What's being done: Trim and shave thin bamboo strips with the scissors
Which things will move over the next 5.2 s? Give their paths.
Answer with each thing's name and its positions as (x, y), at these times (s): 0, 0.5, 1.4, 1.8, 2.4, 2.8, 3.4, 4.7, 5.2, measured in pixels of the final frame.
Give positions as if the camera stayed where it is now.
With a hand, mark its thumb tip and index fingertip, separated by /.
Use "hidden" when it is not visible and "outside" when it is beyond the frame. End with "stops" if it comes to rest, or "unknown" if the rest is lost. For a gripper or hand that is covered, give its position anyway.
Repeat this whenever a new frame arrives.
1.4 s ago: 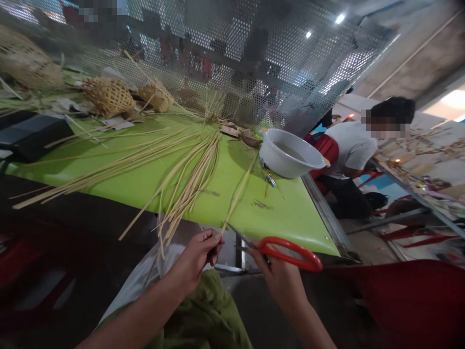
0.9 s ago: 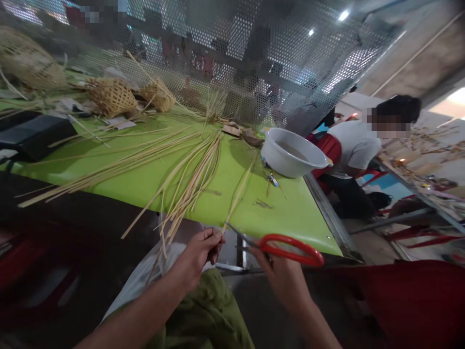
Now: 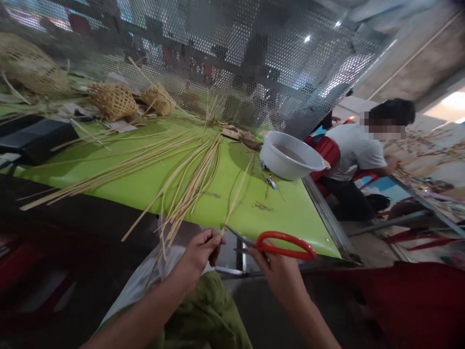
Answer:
scissors with red and yellow handles: (256, 247) (256, 247) (263, 251) (276, 263) (300, 279) (302, 282) (307, 284) (272, 240) (267, 246)
thin bamboo strip: (232, 209) (233, 211) (244, 211) (250, 188) (251, 183) (249, 193) (347, 134) (215, 252) (214, 253)
left hand: (225, 235)/(224, 245) (224, 240)/(226, 242) (236, 256)/(235, 264) (241, 208)/(245, 215) (248, 205)/(245, 209) (250, 201)/(248, 207) (336, 147)/(341, 145) (227, 242)/(232, 238) (229, 243)/(236, 240)
right hand: (250, 251)/(251, 253) (251, 253)/(251, 249) (259, 252)/(260, 256) (274, 262)/(270, 266) (300, 279)/(290, 275) (301, 281)/(293, 283) (309, 283)/(299, 277) (271, 241)/(272, 252) (267, 245)/(267, 249)

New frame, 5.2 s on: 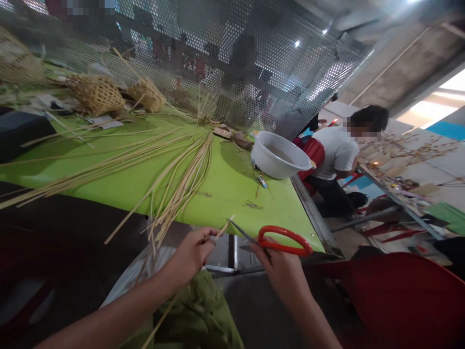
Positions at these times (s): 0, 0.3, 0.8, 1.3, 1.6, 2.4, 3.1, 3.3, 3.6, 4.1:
right hand: (256, 242)/(256, 246) (252, 244)/(253, 248) (258, 241)/(259, 252) (257, 242)/(262, 257) (257, 242)/(261, 256) (255, 247)/(257, 258) (255, 245)/(256, 256) (256, 245)/(257, 260) (258, 241)/(264, 259) (259, 240)/(266, 256)

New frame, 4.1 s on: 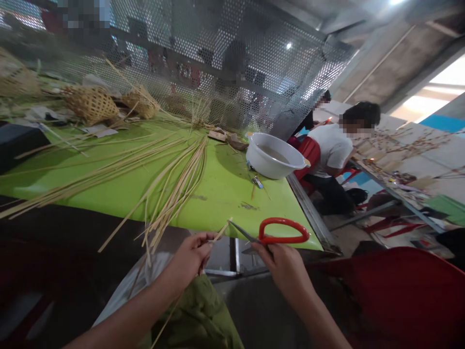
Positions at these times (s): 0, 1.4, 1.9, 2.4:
scissors with red and yellow handles: (256, 241) (249, 254) (247, 259) (258, 239)
right hand: (254, 242)/(263, 258) (249, 253)/(251, 261) (247, 255)/(248, 259) (256, 242)/(262, 259)

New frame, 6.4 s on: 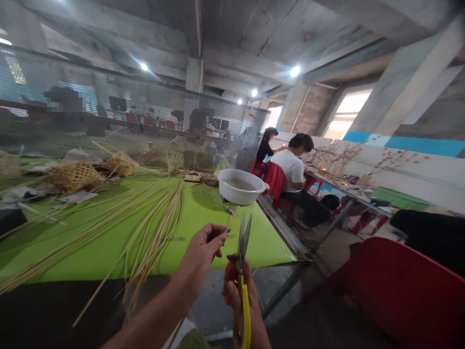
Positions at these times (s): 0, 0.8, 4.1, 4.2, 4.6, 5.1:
scissors with red and yellow handles: (240, 267) (237, 266) (240, 268) (242, 265) (258, 273) (254, 256)
thin bamboo strip: (215, 254) (235, 249) (230, 255) (230, 255) (215, 259) (222, 265)
left hand: (229, 237)/(228, 234) (243, 240)/(239, 242) (239, 246)/(234, 250) (237, 246)/(232, 249) (226, 247)/(225, 242) (228, 260)/(227, 245)
right hand: (226, 280)/(230, 259) (228, 276)/(225, 249) (235, 267)/(224, 253) (238, 263)/(229, 252) (250, 284)/(249, 261) (240, 260)/(242, 248)

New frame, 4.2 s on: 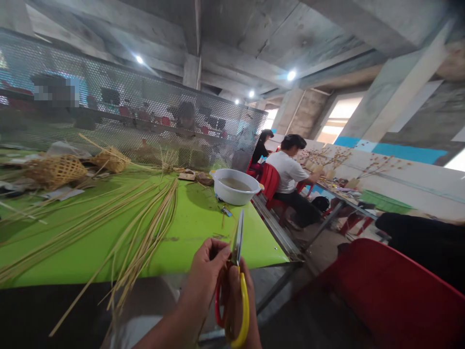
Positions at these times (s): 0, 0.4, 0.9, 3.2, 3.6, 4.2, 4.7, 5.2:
scissors with red and yellow handles: (236, 268) (252, 276) (249, 258) hidden hidden (211, 238) (245, 288) (238, 281)
thin bamboo strip: (225, 258) (209, 262) (216, 268) (183, 271) (188, 261) (195, 246) (184, 285) (188, 286)
left hand: (232, 248)/(226, 251) (220, 250)/(220, 244) (223, 263)/(221, 247) (194, 267)/(194, 282) unknown
right hand: (232, 266)/(223, 254) (245, 288)/(243, 264) (234, 263)/(237, 250) unknown

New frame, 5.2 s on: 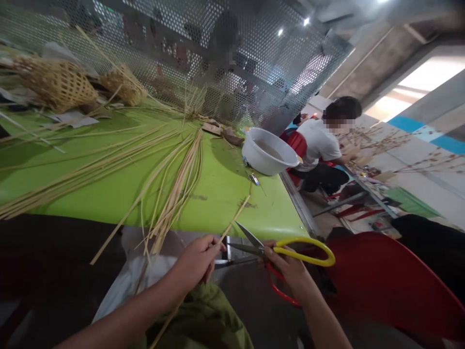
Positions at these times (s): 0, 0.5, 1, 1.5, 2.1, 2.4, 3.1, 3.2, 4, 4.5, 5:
scissors with red and yellow handles: (267, 251) (265, 242) (261, 243) (256, 249) (264, 243) (265, 241) (260, 243) (250, 252) (246, 252) (253, 245) (248, 252)
thin bamboo strip: (217, 245) (221, 241) (218, 244) (216, 243) (219, 239) (219, 238) (219, 237) (220, 237) (218, 233) (210, 243) (214, 236)
left hand: (225, 242)/(225, 253) (226, 240)/(228, 249) (221, 246)/(218, 252) (214, 247)/(214, 255) (210, 250)/(211, 251) (211, 248)/(211, 251) (212, 246)/(214, 249) (212, 247)/(213, 250) (213, 242)/(213, 247) (205, 250)/(206, 255) (207, 246)/(208, 250)
right hand: (266, 249)/(261, 249) (264, 240)/(263, 250) (259, 242)/(261, 251) (256, 246)/(256, 249) (264, 243)/(263, 243) (262, 244)/(262, 242) (256, 246)/(255, 244) (253, 250)/(251, 248) (250, 250)/(248, 252) (252, 247)/(251, 244) (249, 249)/(247, 249)

